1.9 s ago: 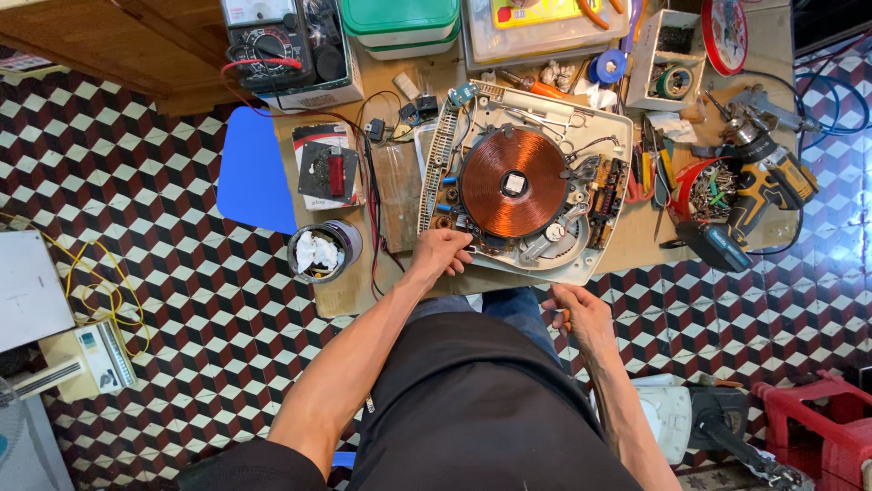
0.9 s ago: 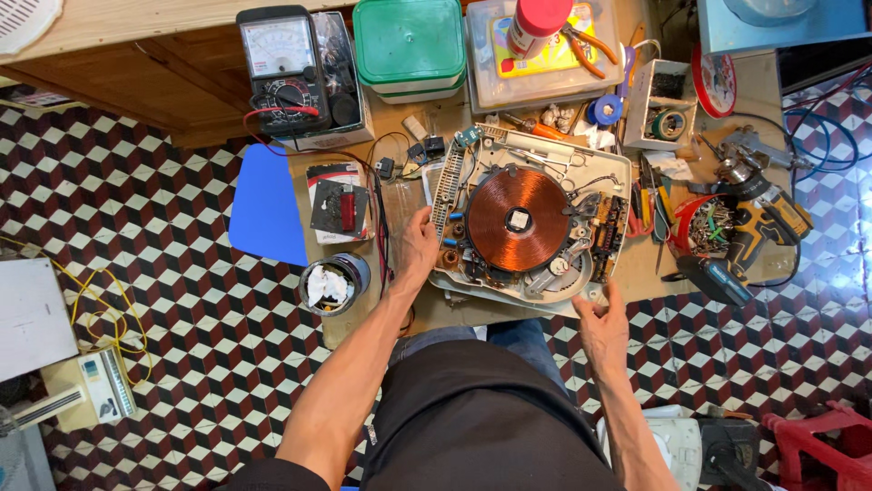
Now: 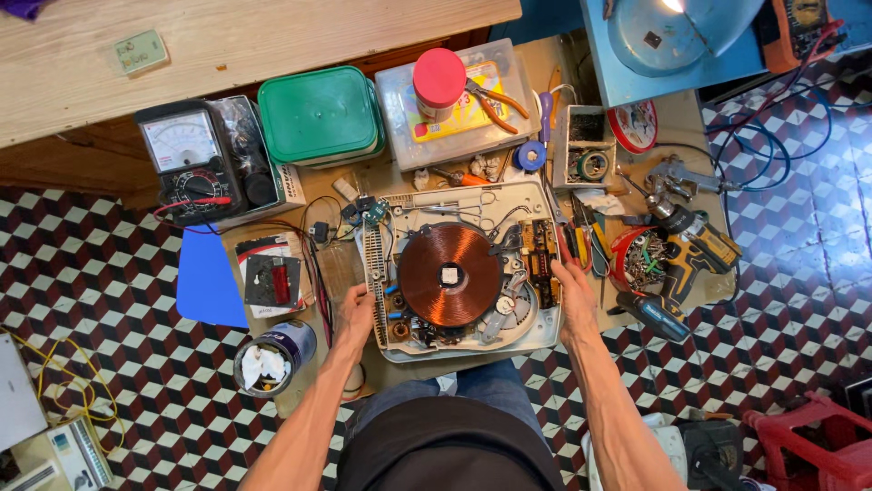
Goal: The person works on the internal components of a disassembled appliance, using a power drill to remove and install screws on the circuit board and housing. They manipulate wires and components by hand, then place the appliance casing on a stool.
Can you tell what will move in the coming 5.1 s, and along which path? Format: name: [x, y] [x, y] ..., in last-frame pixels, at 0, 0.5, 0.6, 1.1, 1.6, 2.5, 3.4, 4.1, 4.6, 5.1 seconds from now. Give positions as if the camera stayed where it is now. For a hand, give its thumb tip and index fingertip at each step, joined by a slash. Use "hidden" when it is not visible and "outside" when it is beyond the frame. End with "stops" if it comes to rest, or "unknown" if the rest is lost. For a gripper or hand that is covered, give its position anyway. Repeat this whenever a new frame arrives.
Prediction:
yellow and black cordless drill: [692, 252] [692, 252] [692, 252] [692, 252] [692, 252] [693, 242] [679, 265] [710, 332] [611, 348] [593, 359]
left hand: [370, 294]/[370, 287] [378, 300]/[371, 282] [378, 308]/[368, 280] [380, 294]/[371, 279] [390, 272]/[385, 268] [490, 178]/[486, 167] [506, 166]/[503, 165] [502, 268]/[507, 263] [446, 276]/[461, 277] [419, 306]/[436, 311]
right hand: [557, 265]/[561, 262] [548, 249]/[564, 237] [552, 258]/[572, 243] [541, 325]/[564, 304] [550, 325]/[556, 311] [660, 240]/[666, 229] [649, 277]/[679, 276] [688, 334]/[684, 306] [582, 370]/[578, 360] [563, 399]/[557, 375]

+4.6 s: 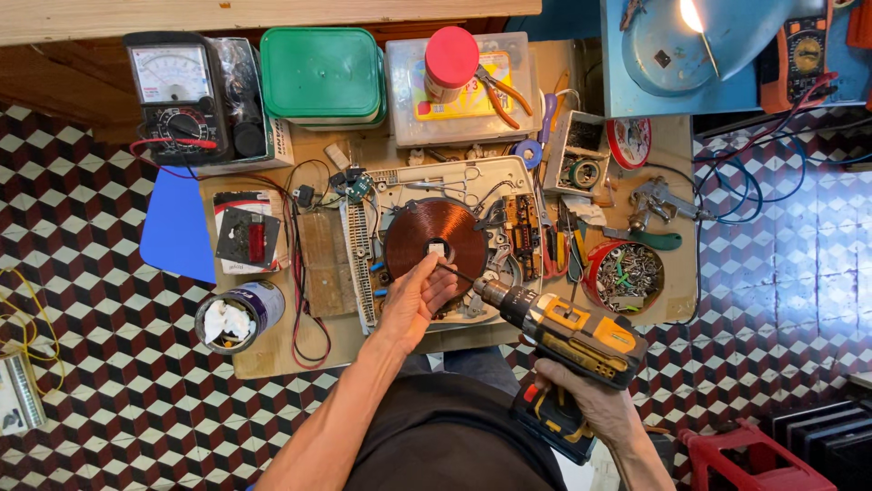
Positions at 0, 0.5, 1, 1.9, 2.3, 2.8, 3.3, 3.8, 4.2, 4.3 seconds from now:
yellow and black cordless drill: [575, 349] [551, 359] [462, 342] [498, 332] [499, 329] [480, 341] [478, 340] [476, 341] [439, 321] [430, 322]
left hand: [429, 257]/[443, 261] [397, 283]/[413, 290] [372, 265]/[388, 264] [377, 292]/[390, 290] [374, 295]/[376, 288] [394, 302]/[387, 287] [393, 296]/[388, 286] stops
right hand: [546, 365]/[543, 356] [524, 389]/[521, 367] [477, 345]/[460, 333] [489, 362]/[497, 350] [487, 361]/[486, 347] [478, 369]/[486, 361] [474, 368]/[481, 357] [479, 366]/[484, 358] [425, 357]/[440, 339] [408, 355]/[424, 330]

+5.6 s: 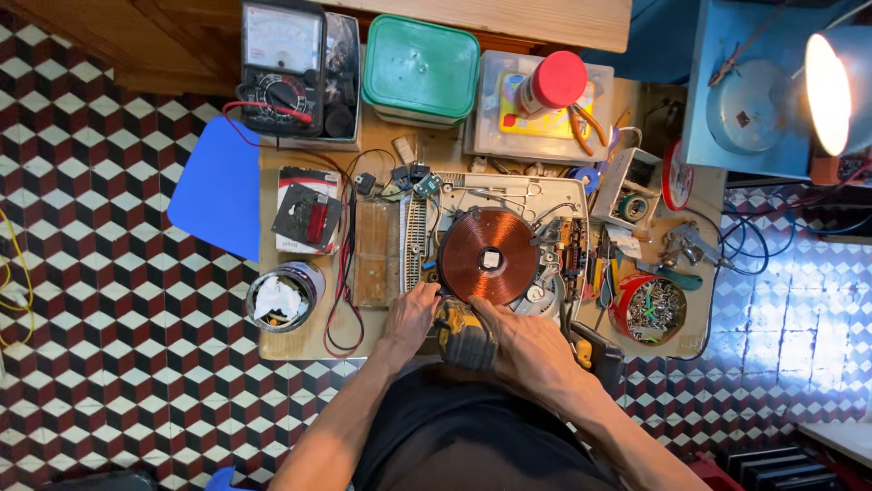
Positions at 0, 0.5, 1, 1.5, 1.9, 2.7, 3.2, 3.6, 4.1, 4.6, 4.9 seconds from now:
yellow and black cordless drill: [490, 337] [487, 329] [494, 328] [490, 325] [587, 317] [635, 243] [678, 260] [755, 328] [707, 350] [617, 383] [583, 386]
steel scissor-handled forceps: [504, 199] [504, 199] [504, 199] [504, 199] [504, 199] [512, 197] [568, 233] [611, 262] hidden hidden hidden
left hand: [438, 297]/[437, 286] [440, 310]/[443, 287] [442, 308]/[443, 288] [445, 311]/[440, 296] [463, 268]/[461, 257] [497, 189]/[506, 183] [553, 299]/[550, 294] [617, 277]/[610, 273] [574, 224]/[582, 226] [514, 262]/[515, 261] [487, 268]/[496, 268]
right hand: [496, 350]/[480, 292] [492, 335]/[471, 289] [492, 325]/[462, 298] [483, 320]/[455, 297] [572, 348]/[585, 296] [614, 239]/[610, 232] [651, 260]/[646, 256] [726, 323]/[727, 313] [672, 350]/[667, 331] [591, 402]/[598, 374] [568, 414]/[553, 391]

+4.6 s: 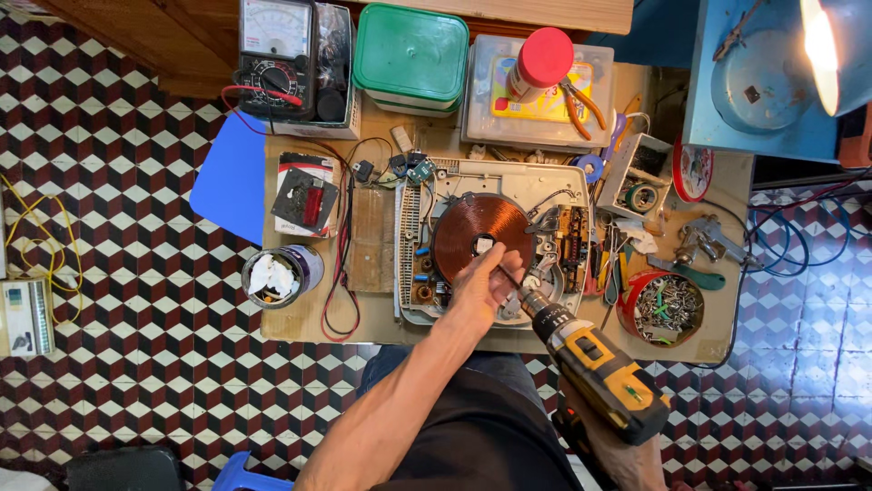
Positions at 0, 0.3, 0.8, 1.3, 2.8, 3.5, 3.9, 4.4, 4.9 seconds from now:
yellow and black cordless drill: [599, 376] [569, 381] [548, 366] [531, 295] [496, 197] [495, 195] [499, 188] [607, 337] [723, 324]
left hand: [498, 248]/[502, 249] [470, 254]/[481, 255] [458, 242]/[460, 244] [455, 210]/[469, 215] [447, 212]/[445, 198] [447, 209]/[449, 199] [449, 210]/[450, 198] [450, 209]/[447, 196] [458, 240]/[448, 223]
right hand: [571, 396]/[580, 367] [552, 410]/[536, 385] [545, 405]/[536, 381] [516, 322]/[525, 295] [472, 214]/[502, 213] [477, 218]/[502, 210] [489, 213]/[506, 198] [576, 343]/[589, 325] [710, 320]/[704, 309]

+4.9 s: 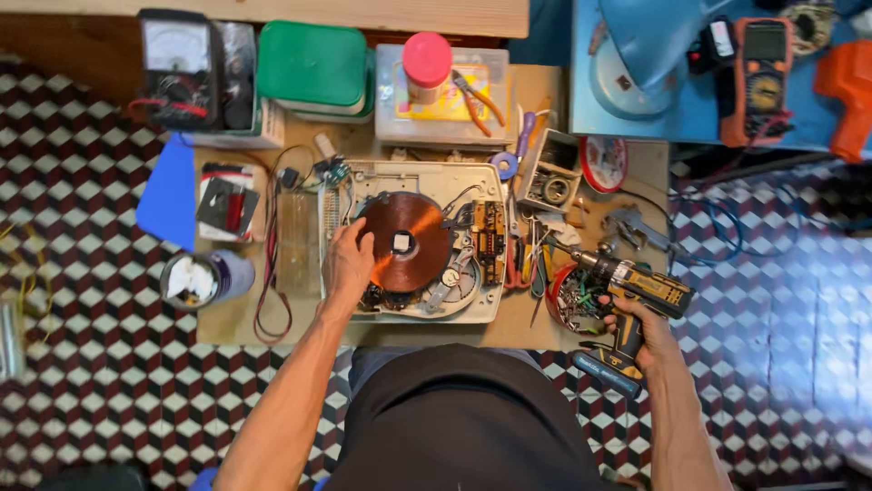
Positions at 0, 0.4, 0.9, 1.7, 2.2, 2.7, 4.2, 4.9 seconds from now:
yellow and black cordless drill: [635, 306] [620, 281] [613, 286] [618, 277] stops
left hand: [369, 234]/[360, 220] [444, 296]/[420, 263] [450, 294]/[420, 262] [474, 204]/[479, 197] [474, 185]/[470, 190] [476, 190]/[473, 191] [478, 195]/[472, 196] [482, 190]/[474, 198]
right hand: [619, 300]/[616, 292] [607, 284]/[601, 285] [592, 313]/[608, 317] [559, 245]/[561, 244] [510, 215]/[507, 218] [497, 202]/[493, 192] [503, 222]/[504, 223] [504, 223]/[504, 225]

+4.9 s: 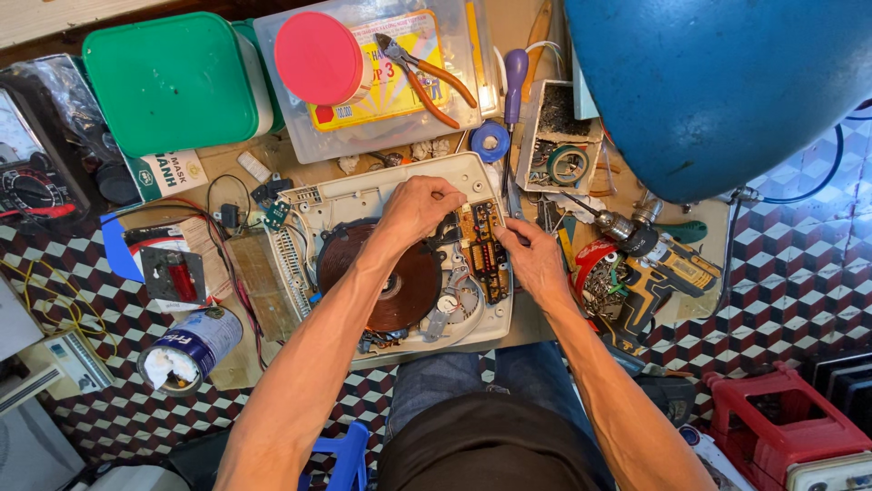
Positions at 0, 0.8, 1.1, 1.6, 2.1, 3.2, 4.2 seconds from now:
left hand: [462, 197]/[455, 203] [465, 200]/[459, 199] [465, 204]/[460, 201] [391, 224]/[383, 205] [376, 346]/[345, 329] [455, 361]/[448, 348] [452, 379]/[443, 365]
right hand: [500, 231]/[502, 224] [499, 230]/[496, 221] [499, 231]/[496, 221] [521, 241]/[508, 237] [516, 243]/[511, 226] [518, 259]/[508, 274] [502, 286]/[504, 295]

